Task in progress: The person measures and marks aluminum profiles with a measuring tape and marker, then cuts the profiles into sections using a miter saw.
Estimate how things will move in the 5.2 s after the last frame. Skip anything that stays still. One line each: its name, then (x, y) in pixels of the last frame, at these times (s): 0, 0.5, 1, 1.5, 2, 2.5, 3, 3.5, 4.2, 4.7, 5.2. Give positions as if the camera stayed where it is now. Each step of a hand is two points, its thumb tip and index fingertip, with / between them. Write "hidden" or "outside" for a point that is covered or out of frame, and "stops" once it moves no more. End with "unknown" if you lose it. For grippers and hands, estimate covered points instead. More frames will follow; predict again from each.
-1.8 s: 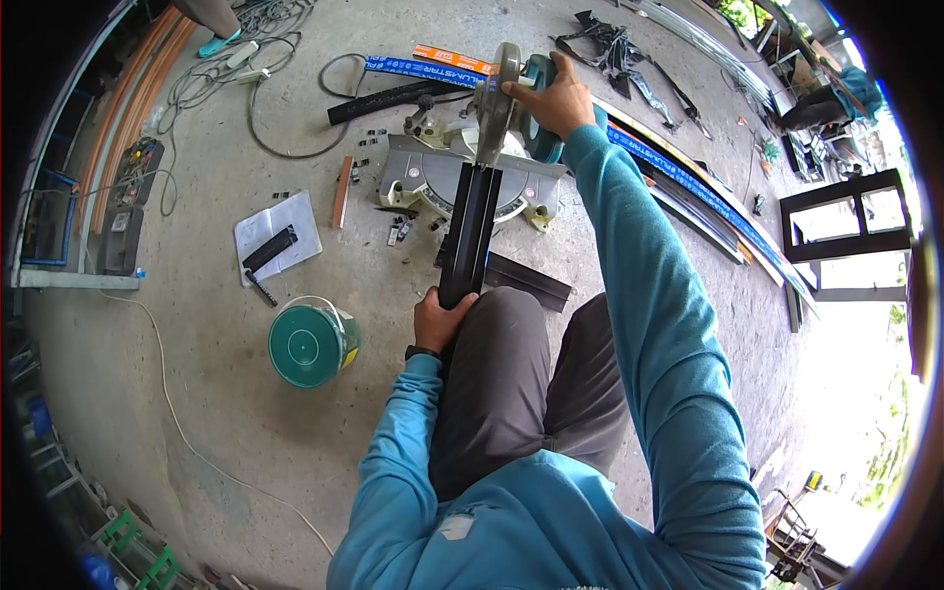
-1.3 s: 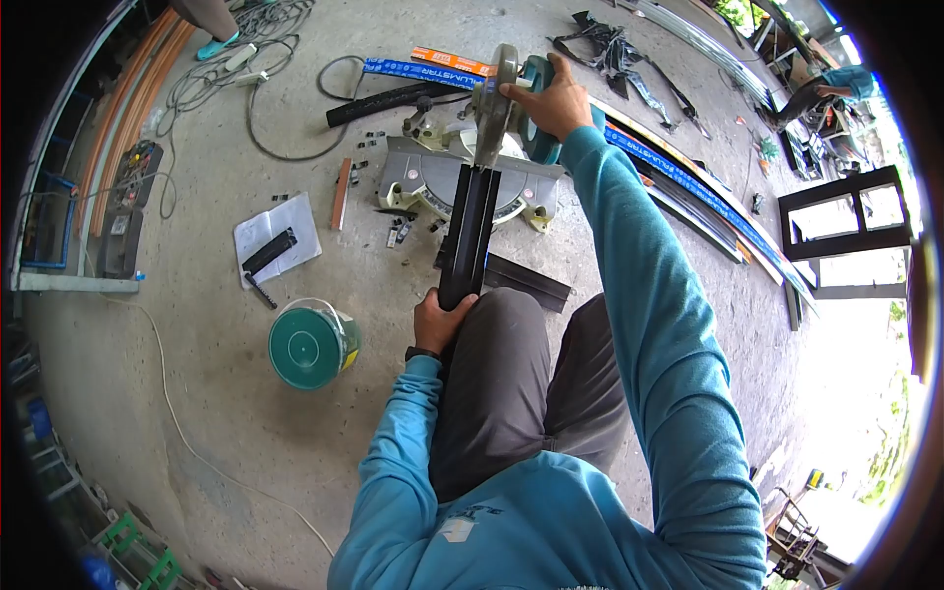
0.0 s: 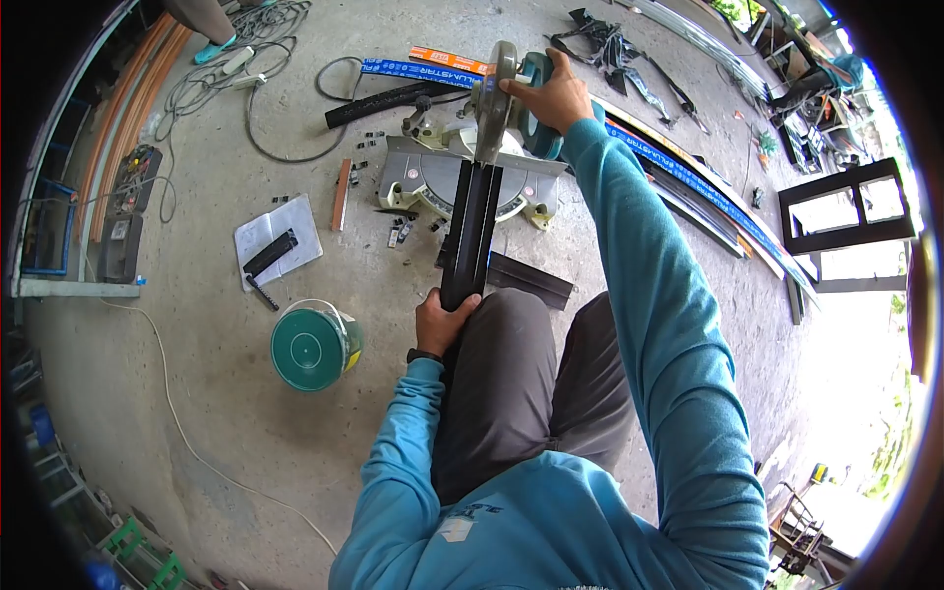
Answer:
miter saw with teal handle: (504, 109) (504, 109) (505, 109) (507, 102) (506, 106) (505, 108) (509, 96) (506, 105) (506, 108) (506, 107) (510, 88)
right hand: (502, 86)/(553, 56) (502, 86)/(552, 55) (502, 86)/(554, 55) (502, 75)/(556, 44) (502, 83)/(554, 53) (501, 84)/(554, 52) (502, 69)/(558, 38) (502, 82)/(554, 53) (503, 86)/(554, 56) (503, 86)/(554, 55) (504, 61)/(555, 36)

